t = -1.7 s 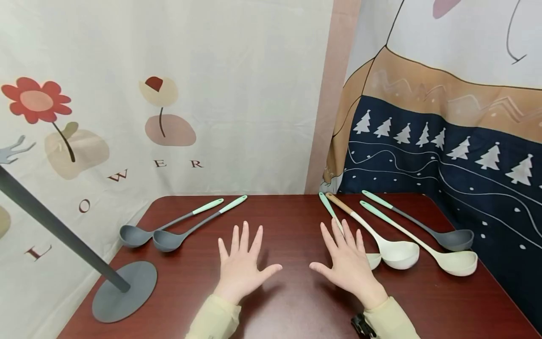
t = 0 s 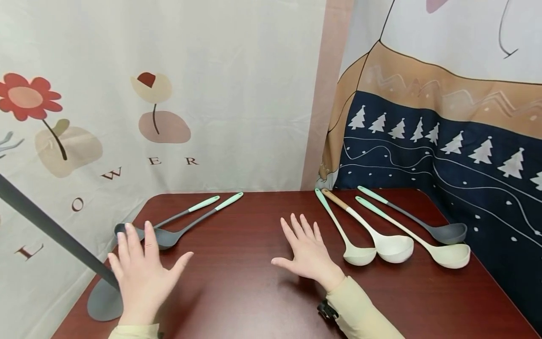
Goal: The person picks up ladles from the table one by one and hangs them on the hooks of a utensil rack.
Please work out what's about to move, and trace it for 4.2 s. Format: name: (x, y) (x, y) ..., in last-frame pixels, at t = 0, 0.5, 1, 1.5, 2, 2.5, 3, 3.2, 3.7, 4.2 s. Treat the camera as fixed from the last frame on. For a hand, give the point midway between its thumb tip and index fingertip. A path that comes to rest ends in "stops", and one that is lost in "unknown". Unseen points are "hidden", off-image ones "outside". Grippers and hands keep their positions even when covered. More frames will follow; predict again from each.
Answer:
gray utensil rack: (59, 235) (59, 235) (59, 235) (60, 233) (63, 237) (78, 229) (122, 209) (144, 201) (190, 184) (219, 174)
left hand: (161, 240) (126, 238) (72, 230) (48, 219) (46, 217) (67, 207) (114, 190) (136, 184) (185, 169) (216, 167)

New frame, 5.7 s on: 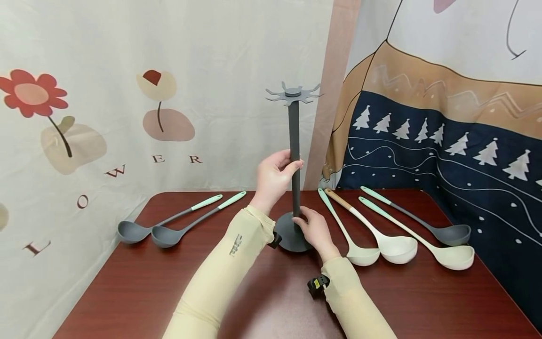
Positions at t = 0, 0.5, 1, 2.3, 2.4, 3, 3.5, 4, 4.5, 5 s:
right hand: (286, 214) (289, 214) (289, 216) (302, 200) (305, 197) (315, 196) (316, 202) (320, 206) (322, 209) (326, 217)

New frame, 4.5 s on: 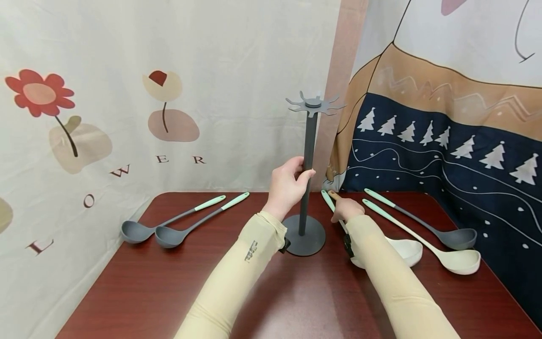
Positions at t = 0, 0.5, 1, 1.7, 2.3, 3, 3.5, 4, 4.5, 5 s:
cream ladle with mint handle: (343, 225) (342, 223) (343, 225) (344, 223) (345, 217) (345, 202) (344, 190) (346, 175) (346, 162) (344, 154)
right hand: (326, 211) (330, 219) (333, 220) (334, 218) (336, 212) (337, 197) (337, 187) (338, 173) (337, 162) (334, 155)

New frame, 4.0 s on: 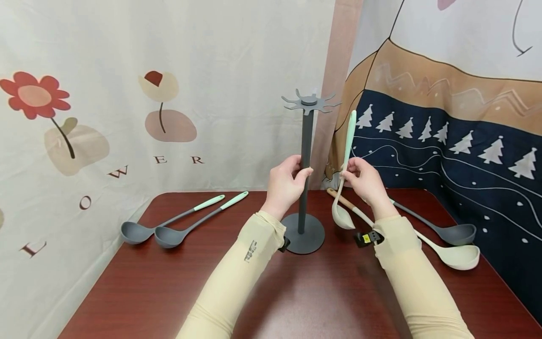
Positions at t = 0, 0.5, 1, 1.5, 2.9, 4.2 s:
cream ladle with mint handle: (344, 173) (344, 160) (342, 152) (336, 150) (324, 157) (322, 158)
right hand: (336, 171) (335, 160) (332, 153) (328, 152) (316, 160) (330, 158)

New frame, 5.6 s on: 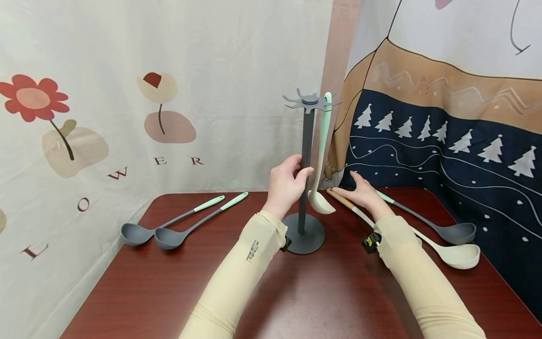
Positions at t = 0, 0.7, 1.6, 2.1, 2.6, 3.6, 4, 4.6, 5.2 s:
white ladle with wooden handle: (369, 222) (369, 222) (369, 222) (369, 222) (367, 218) (365, 213) (365, 210) (368, 208) (367, 203)
right hand: (336, 180) (338, 192) (342, 205) (346, 208) (351, 214) (352, 210) (351, 209) (353, 203) (353, 197)

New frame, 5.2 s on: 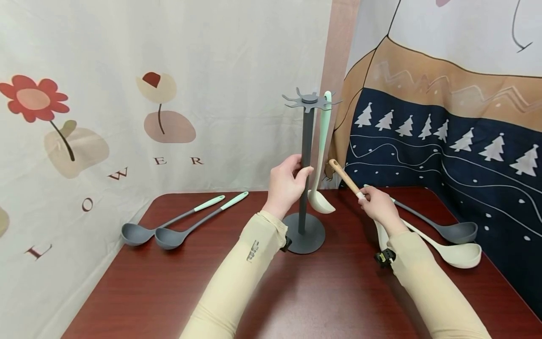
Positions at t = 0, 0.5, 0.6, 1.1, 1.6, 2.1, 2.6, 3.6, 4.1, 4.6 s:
white ladle with wooden handle: (367, 202) (366, 200) (366, 199) (366, 196) (366, 190) (366, 182) (366, 176) (363, 166) (356, 167) (349, 168)
right hand: (354, 196) (355, 195) (354, 194) (355, 189) (355, 184) (356, 175) (356, 168) (352, 161) (344, 162) (338, 163)

